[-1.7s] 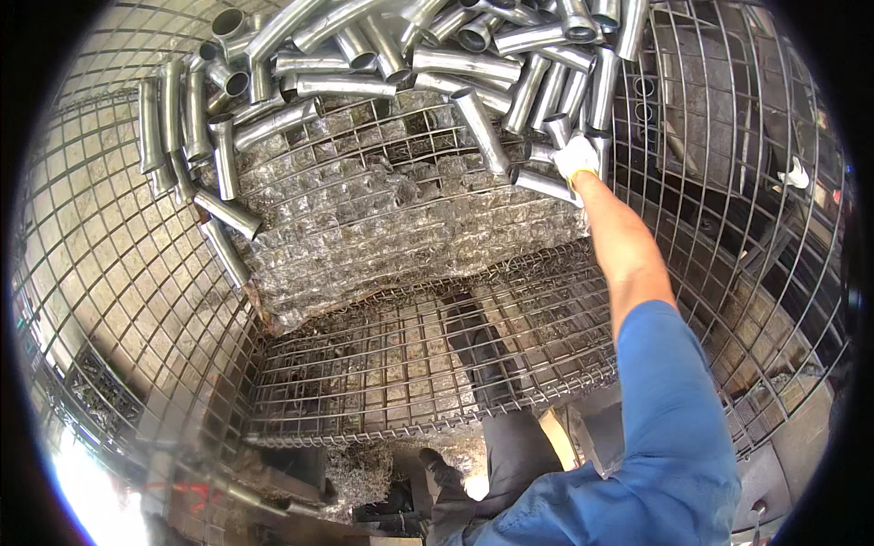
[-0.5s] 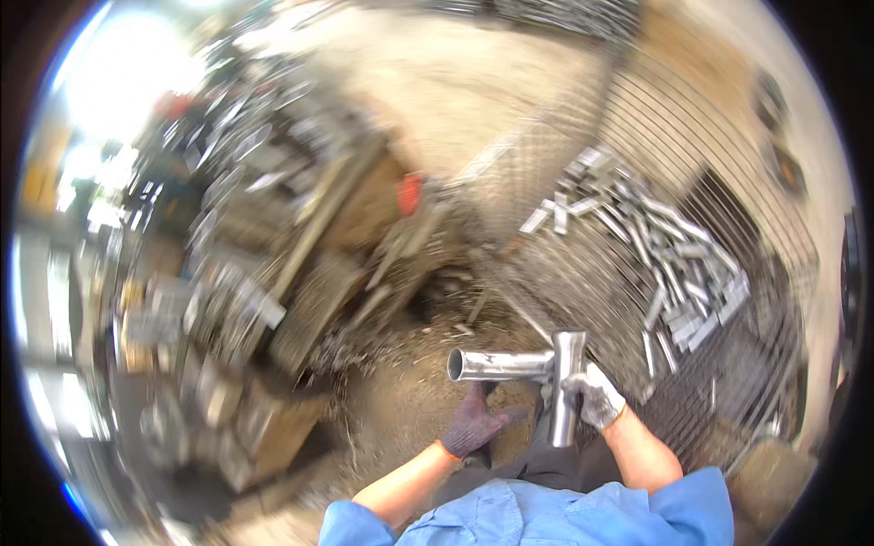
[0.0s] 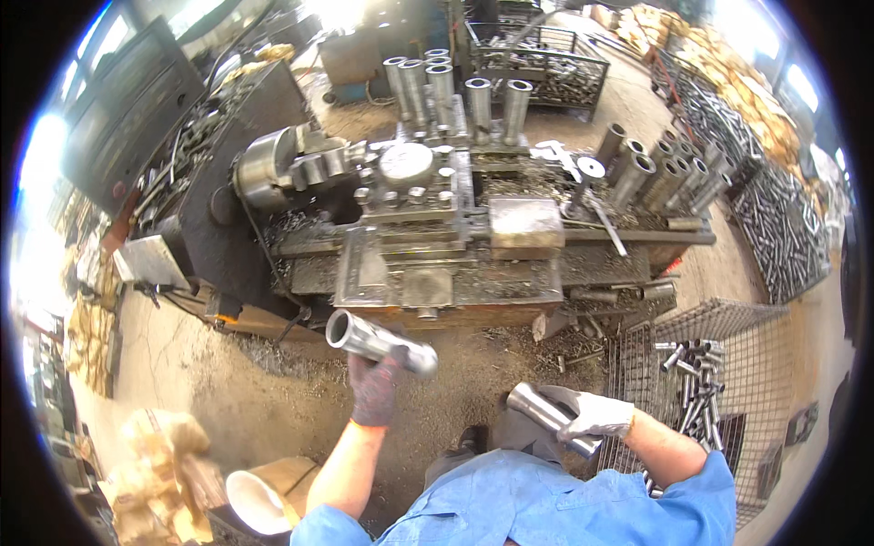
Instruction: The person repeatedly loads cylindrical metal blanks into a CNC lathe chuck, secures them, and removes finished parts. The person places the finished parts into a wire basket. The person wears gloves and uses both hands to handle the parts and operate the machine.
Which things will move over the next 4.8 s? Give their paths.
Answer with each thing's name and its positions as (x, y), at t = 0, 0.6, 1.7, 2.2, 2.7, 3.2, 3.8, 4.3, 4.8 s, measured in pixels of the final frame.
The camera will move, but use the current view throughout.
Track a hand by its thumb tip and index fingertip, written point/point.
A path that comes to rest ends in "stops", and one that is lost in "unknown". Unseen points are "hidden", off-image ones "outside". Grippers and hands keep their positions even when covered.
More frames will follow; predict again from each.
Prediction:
steel tube: (380, 343) (358, 243) (345, 229) stops
steel tube: (552, 418) (387, 109) (417, 99) stops
steel tube: (352, 158) (352, 158) (352, 158) (352, 158) (352, 158) (352, 158) (372, 159) (424, 117) (291, 223)
split metal sleeve half: hidden hidden hidden hidden hidden hidden (368, 173) (432, 131) (305, 244)
split metal sleeve half: hidden hidden hidden hidden hidden hidden (376, 172) (444, 128) (321, 236)
clump of metal shavings: hidden (350, 151) (394, 176) (403, 189) (394, 185) (333, 71) hidden hidden hidden
left hand: (404, 350)/(384, 326) (385, 283)/(374, 243) (303, 166)/(284, 138) (299, 165)/(283, 137) (299, 165)/(282, 139) (297, 165)/(281, 139) (296, 177)/(271, 152) (291, 176)/(271, 150) (306, 248)/(296, 213)
right hand: (557, 440)/(544, 393) (436, 109)/(416, 89) (376, 154)/(395, 144) (385, 177)/(397, 176) (376, 160)/(384, 166) (360, 101)/(367, 86) (385, 175)/(392, 180) (437, 144)/(447, 125) (344, 259)/(347, 203)

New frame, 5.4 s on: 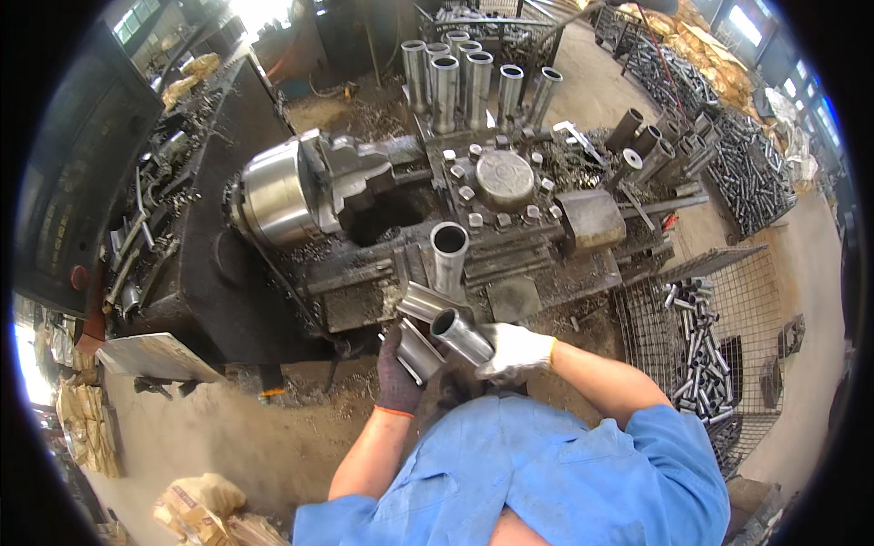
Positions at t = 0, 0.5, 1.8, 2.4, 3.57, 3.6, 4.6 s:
steel tube: (448, 259) (440, 247) (420, 144) (420, 165) (392, 159) (392, 159) hidden
steel tube: (463, 339) (534, 288) (534, 287) (534, 287) (534, 287) (534, 287) outside
split metal sleeve half: (417, 352) (442, 314) (419, 157) (417, 179) hidden hidden hidden
split metal sleeve half: (429, 304) hidden (415, 145) (415, 166) hidden hidden hidden
left hand: (396, 327)/(411, 319) (459, 264)/(420, 222) (356, 320)/(362, 310) (258, 414)/(277, 418) (110, 218)/(82, 208) (119, 225)/(91, 213) outside
right hand: (480, 372)/(465, 336) (533, 328)/(538, 306) (452, 141)/(440, 127) (446, 181)/(435, 162) (612, 284)/(613, 271) (609, 289)/(609, 276) outside

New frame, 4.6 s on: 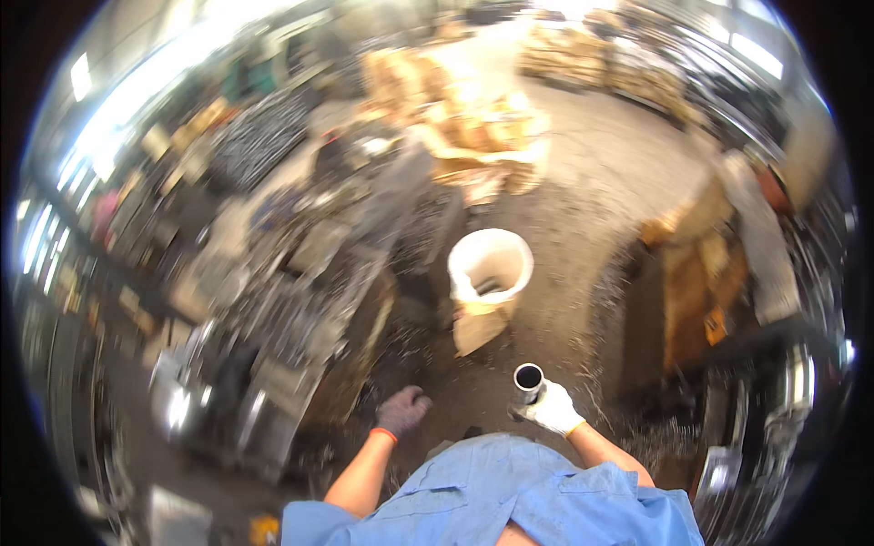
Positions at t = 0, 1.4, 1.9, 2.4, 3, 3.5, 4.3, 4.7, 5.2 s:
steel tube: (529, 384) (286, 312) (286, 312) (286, 312) (286, 312) (286, 312) (283, 406) (251, 429) (180, 322)
steel tube: hidden (217, 337) (220, 333) (208, 258) (239, 384) (420, 336) (414, 274) hidden hidden
split metal sleeve half: hidden hidden hidden (222, 265) (267, 390) (294, 432) (269, 439) (257, 442) (190, 324)
split metal sleeve half: hidden hidden hidden (226, 257) (272, 377) (271, 370) (271, 370) (252, 385) (179, 315)
left hand: (429, 403)/(422, 395) (186, 384)/(162, 380) (186, 382)/(161, 376) (187, 392)/(159, 383) (258, 381)/(256, 378) (263, 427)/(281, 409) (264, 408)/(281, 394) (225, 432)/(237, 414) (207, 417)/(207, 410)
right hand: (512, 411)/(524, 390) (228, 314)/(219, 303) (236, 328)/(243, 325) (237, 272)/(227, 255) (286, 399)/(273, 361) (453, 339)/(454, 335) (302, 397)/(286, 385) (261, 394)/(267, 380) (204, 308)/(187, 300)

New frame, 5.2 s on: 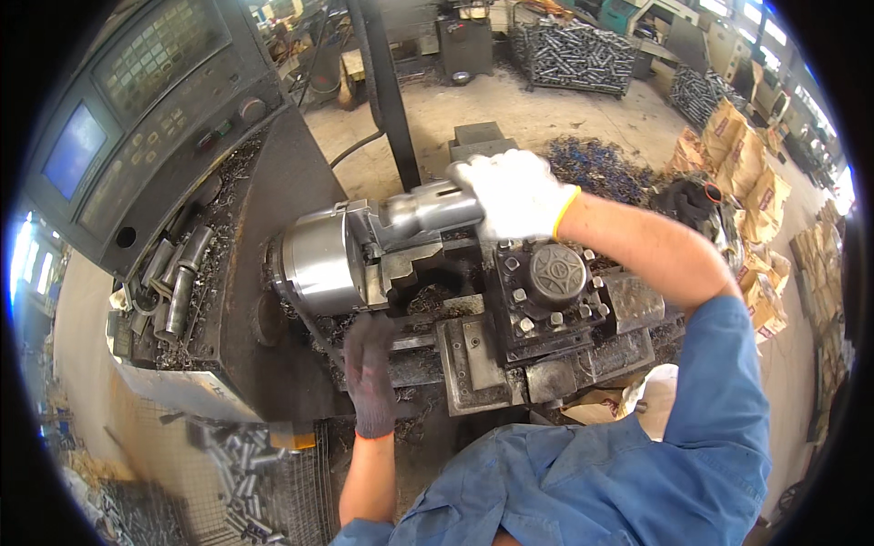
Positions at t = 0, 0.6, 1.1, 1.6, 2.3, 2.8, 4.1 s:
steel tube: (437, 209) (452, 238) (447, 238) (447, 238) hidden hidden hidden
split metal sleeve half: (445, 218) (441, 246) hidden hidden hidden hidden hidden
split metal sleeve half: (442, 197) (439, 232) hidden hidden hidden hidden hidden
left hand: (369, 352)/(365, 317) (292, 458)/(309, 456) (290, 454)/(304, 451) (242, 231)/(197, 197) (413, 531)/(409, 529) outside outside
right hand: (483, 226)/(468, 190) (473, 257)/(471, 235) (466, 225)/(451, 184) (541, 395)/(528, 376) (463, 442)/(448, 437) outside outside

